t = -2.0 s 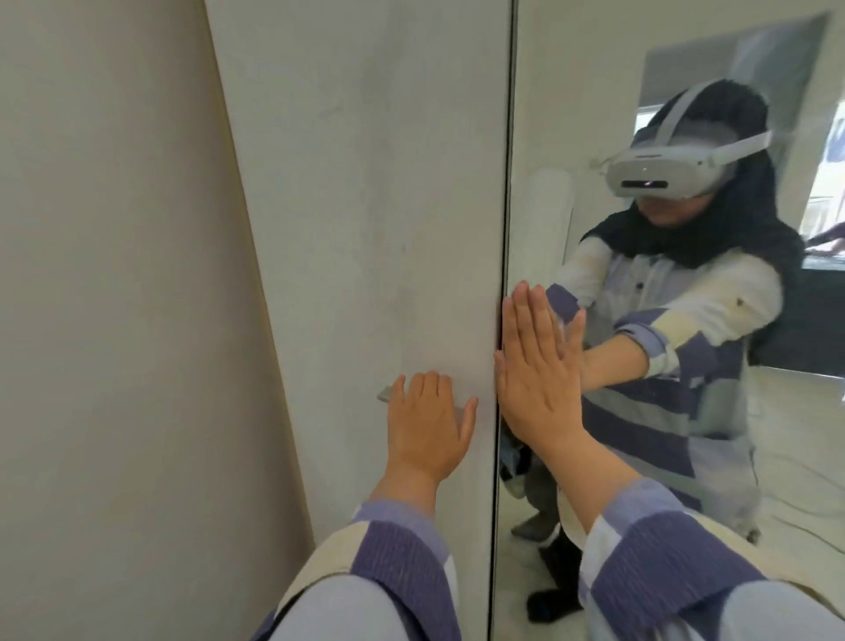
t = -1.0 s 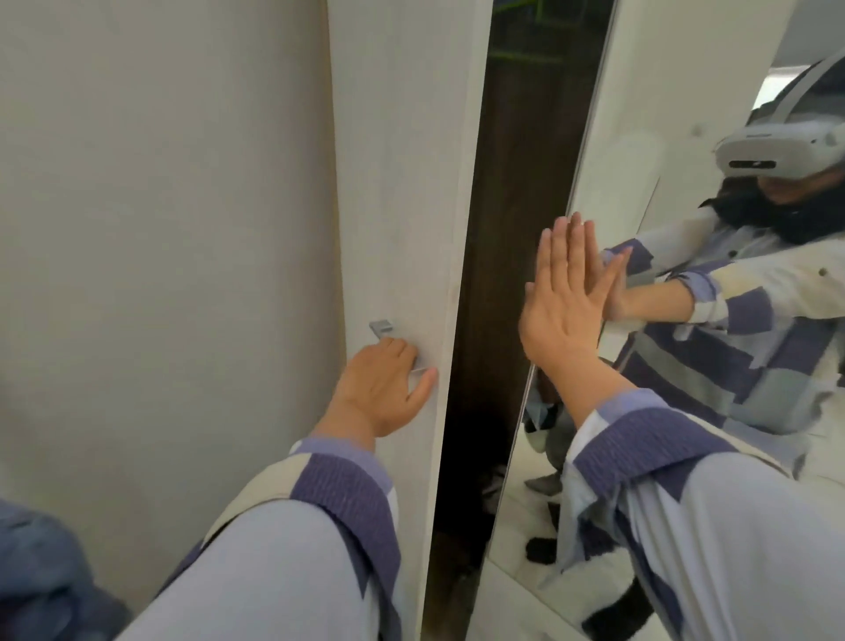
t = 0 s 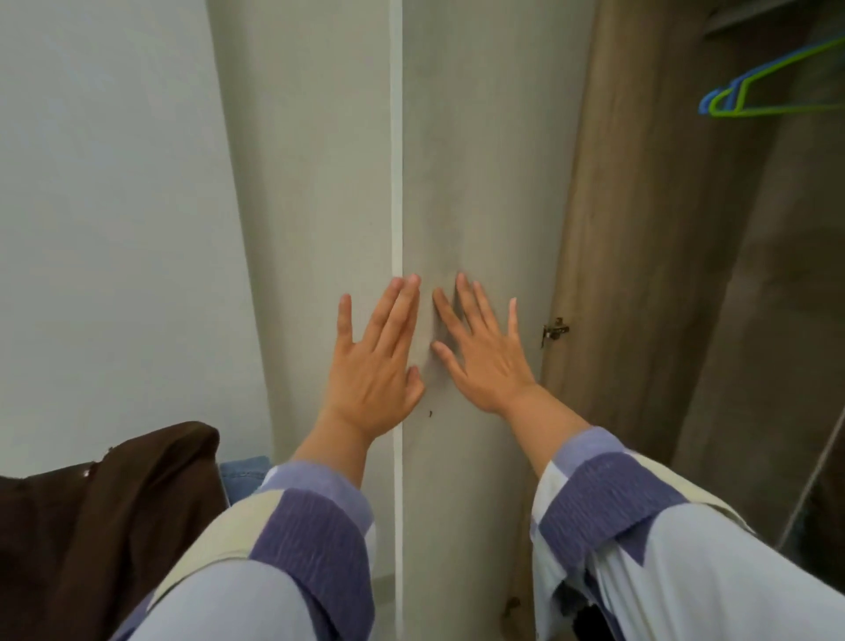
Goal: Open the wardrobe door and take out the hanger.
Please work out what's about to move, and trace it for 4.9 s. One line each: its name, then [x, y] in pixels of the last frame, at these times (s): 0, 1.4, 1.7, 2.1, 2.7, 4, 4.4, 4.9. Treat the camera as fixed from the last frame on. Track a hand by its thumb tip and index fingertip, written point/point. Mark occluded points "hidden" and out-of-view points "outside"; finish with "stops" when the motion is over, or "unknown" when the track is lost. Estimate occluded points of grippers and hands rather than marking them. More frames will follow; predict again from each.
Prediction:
white wardrobe door: [482, 251] [430, 218] [408, 193] [362, 410] stops
blue plastic hanger: [772, 69] [772, 69] [772, 69] [772, 69] [772, 69] [732, 92] [677, 222] [613, 339]
green plastic hanger: [805, 82] [805, 82] [805, 82] [805, 82] [805, 82] outside outside outside
left hand: [409, 368]/[412, 289] [386, 294]/[363, 253] [446, 225]/[441, 182] [596, 130]/[601, 94] [737, 68]/[758, 77] [730, 111]/[733, 128] [663, 255]/[667, 268] [617, 375]/[615, 398]
right hand: [437, 340]/[442, 287] [422, 296]/[414, 259] [501, 261]/[487, 212] [712, 138]/[742, 64] [792, 150]/[799, 98] [813, 125]/[839, 110] [701, 227]/[685, 247] [591, 326]/[586, 333]

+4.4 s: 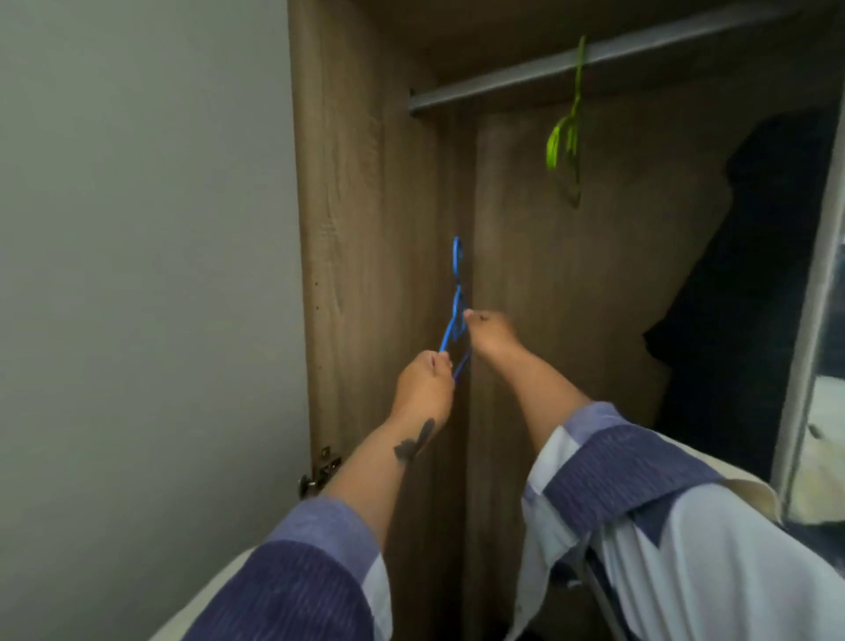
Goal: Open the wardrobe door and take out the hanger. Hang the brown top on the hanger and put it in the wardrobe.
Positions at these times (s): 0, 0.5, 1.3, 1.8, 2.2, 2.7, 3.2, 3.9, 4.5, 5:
blue plastic hanger: [456, 317] [422, 541] hidden hidden hidden hidden hidden hidden hidden hidden
left hand: [441, 354]/[453, 375] [456, 615]/outside unknown
right hand: [465, 312]/[454, 335] [378, 480]/[372, 488] unknown

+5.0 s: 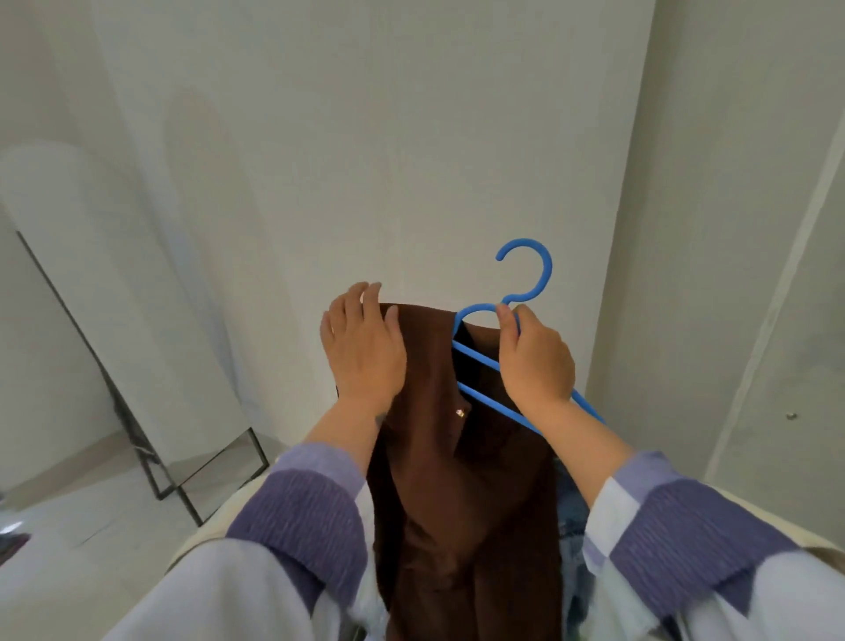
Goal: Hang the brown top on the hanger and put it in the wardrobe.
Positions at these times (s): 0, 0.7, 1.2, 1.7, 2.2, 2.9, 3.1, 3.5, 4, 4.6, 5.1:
blue plastic hanger: [488, 350] [484, 334] [458, 308] [435, 301] [548, 302] [717, 329] [719, 329] [716, 336] [814, 329] outside outside
brown long-sleeved top: [456, 489] [472, 479] [452, 483] [462, 483] [518, 522] [730, 586] [750, 595] [747, 572] [793, 580] outside outside
left hand: [385, 308]/[377, 289] [459, 276]/[436, 302] [436, 270]/[420, 288] [408, 266]/[395, 285] [514, 257]/[493, 281] [674, 287]/[646, 314] [675, 286]/[646, 312] [697, 296]/[653, 303] [800, 277]/[737, 289] outside outside
right hand: [505, 305]/[510, 337] [518, 271]/[504, 285] [465, 375]/[484, 375] [515, 369]/[500, 342] [663, 442]/[681, 417] outside outside outside outside outside outside

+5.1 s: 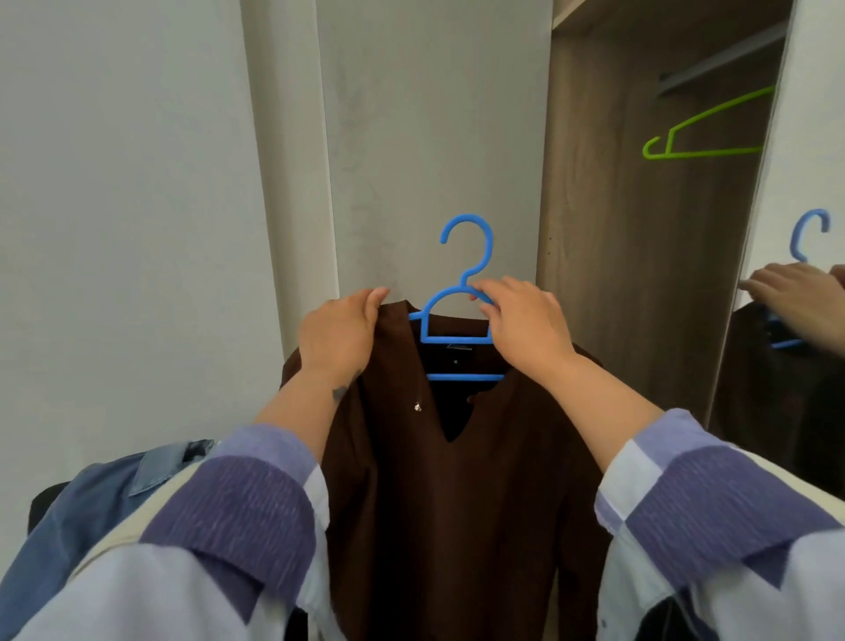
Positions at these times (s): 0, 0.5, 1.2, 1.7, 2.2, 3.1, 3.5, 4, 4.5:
blue plastic hanger: [459, 330] [496, 316] [576, 284] [556, 240] [575, 207] [673, 105] [686, 117] [684, 108] [684, 108]
green plastic hanger: [733, 130] [733, 130] [733, 130] [733, 130] [733, 130] [790, 107] [806, 101] [726, 118] [629, 277]
brown long-sleeved top: [449, 496] [483, 479] [624, 439] [569, 391] [561, 336] [648, 234] [673, 240] [660, 266] [660, 266]
left hand: [379, 284]/[373, 298] [433, 308]/[428, 299] [536, 270]/[537, 274] [586, 232]/[575, 250] [550, 224]/[555, 228] [644, 126]/[646, 116] [660, 137]/[663, 127] [679, 139]/[692, 110] [656, 261]/[666, 280]
right hand: [484, 299]/[470, 282] [518, 283]/[509, 276] [649, 307]/[637, 309] [567, 265]/[556, 272] [611, 250]/[618, 250] [718, 124]/[766, 116] [741, 121]/[778, 115] [712, 126]/[697, 143] [637, 260]/[629, 264]

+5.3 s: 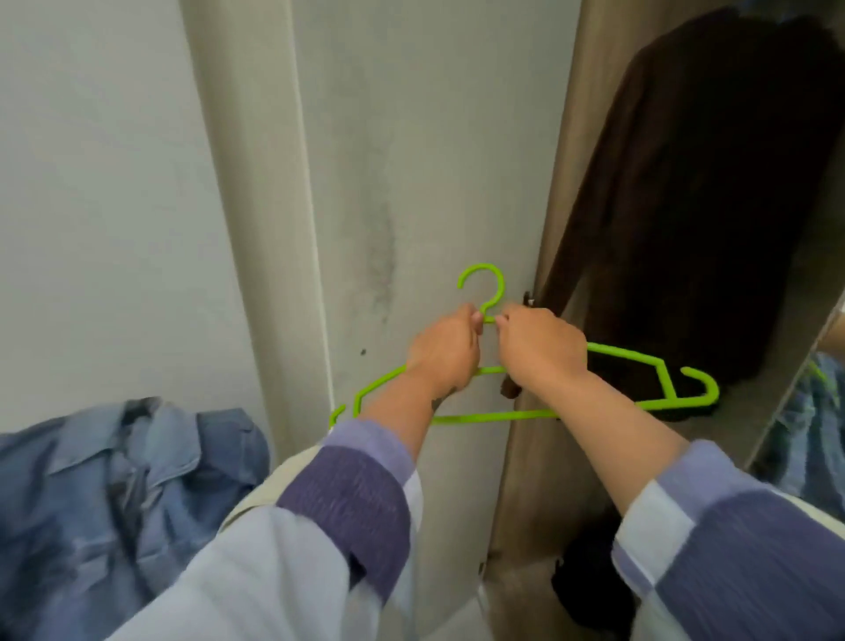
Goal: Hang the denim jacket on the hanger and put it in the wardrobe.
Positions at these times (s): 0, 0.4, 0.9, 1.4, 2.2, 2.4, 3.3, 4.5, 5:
green plastic hanger: [495, 363] [260, 410] [178, 461] [133, 461] outside outside outside outside outside
blue denim jacket: [119, 509] [119, 509] [119, 509] outside outside outside outside outside hidden
left hand: [477, 310]/[474, 326] [255, 340]/[260, 364] [125, 444]/[56, 436] [4, 461]/[6, 459] outside outside outside outside outside
right hand: [507, 312]/[507, 320] [277, 346]/[296, 352] [206, 408]/[228, 410] [171, 403]/[198, 404] outside/[14, 396] outside outside [126, 268]/[126, 268] [97, 176]/[101, 198]

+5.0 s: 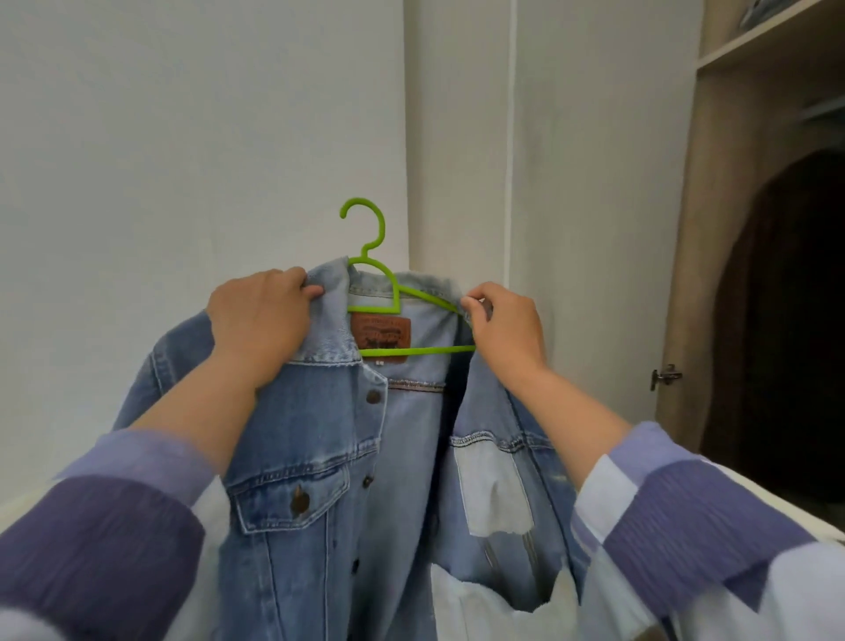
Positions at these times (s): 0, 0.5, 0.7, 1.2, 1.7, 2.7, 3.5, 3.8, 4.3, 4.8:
green plastic hanger: [370, 307] [553, 258] [634, 273] [768, 344] [777, 331] [831, 290] outside outside outside outside
blue denim jacket: [396, 469] [544, 445] [617, 458] [737, 511] [738, 455] outside outside outside outside outside
left hand: [311, 279]/[290, 297] [486, 231]/[467, 260] [556, 247]/[532, 278] [666, 315]/[647, 339] [659, 294]/[648, 308] [816, 273]/[809, 279] outside [804, 204]/[810, 178] [774, 221]/[794, 187] [759, 234]/[781, 190]
right hand: [468, 296]/[463, 306] [600, 290]/[594, 304] [716, 243]/[713, 234] [783, 178]/[786, 218] [803, 189]/[804, 226] outside outside outside outside outside

